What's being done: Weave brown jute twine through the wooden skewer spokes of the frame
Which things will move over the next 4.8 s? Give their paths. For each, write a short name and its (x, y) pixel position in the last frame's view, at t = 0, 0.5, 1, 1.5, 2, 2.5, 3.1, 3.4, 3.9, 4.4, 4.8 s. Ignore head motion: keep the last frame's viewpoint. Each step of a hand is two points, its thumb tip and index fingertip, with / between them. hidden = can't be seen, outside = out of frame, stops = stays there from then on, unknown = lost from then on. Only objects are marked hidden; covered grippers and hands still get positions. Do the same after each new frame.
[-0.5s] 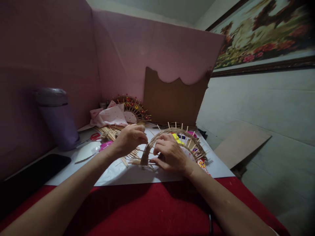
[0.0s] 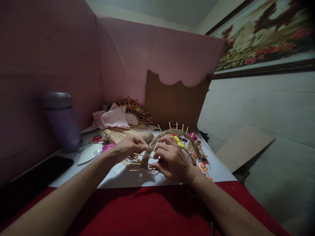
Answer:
fan-shaped skewer frame with woven jute: (174, 149) (178, 144) (180, 140) (181, 139) (179, 138) (178, 135) (177, 118) (184, 119) (175, 125) (175, 124) (186, 117)
left hand: (148, 148)/(145, 150) (148, 147)/(152, 141) (145, 139)/(153, 138) (154, 143)/(156, 143) (152, 143)/(154, 143) (151, 143)/(152, 144) (143, 133)/(143, 133) (151, 137)/(153, 136) (153, 140)/(159, 142) (154, 142)/(156, 147) (143, 133)/(146, 132)
right hand: (153, 165)/(156, 160) (156, 153)/(160, 150) (159, 145)/(164, 143) (160, 144)/(165, 142) (164, 140)/(162, 140) (162, 142)/(162, 137) (153, 145)/(152, 142) (165, 126)/(160, 121) (173, 132)/(168, 129) (172, 133)/(165, 133) (182, 127)/(176, 126)

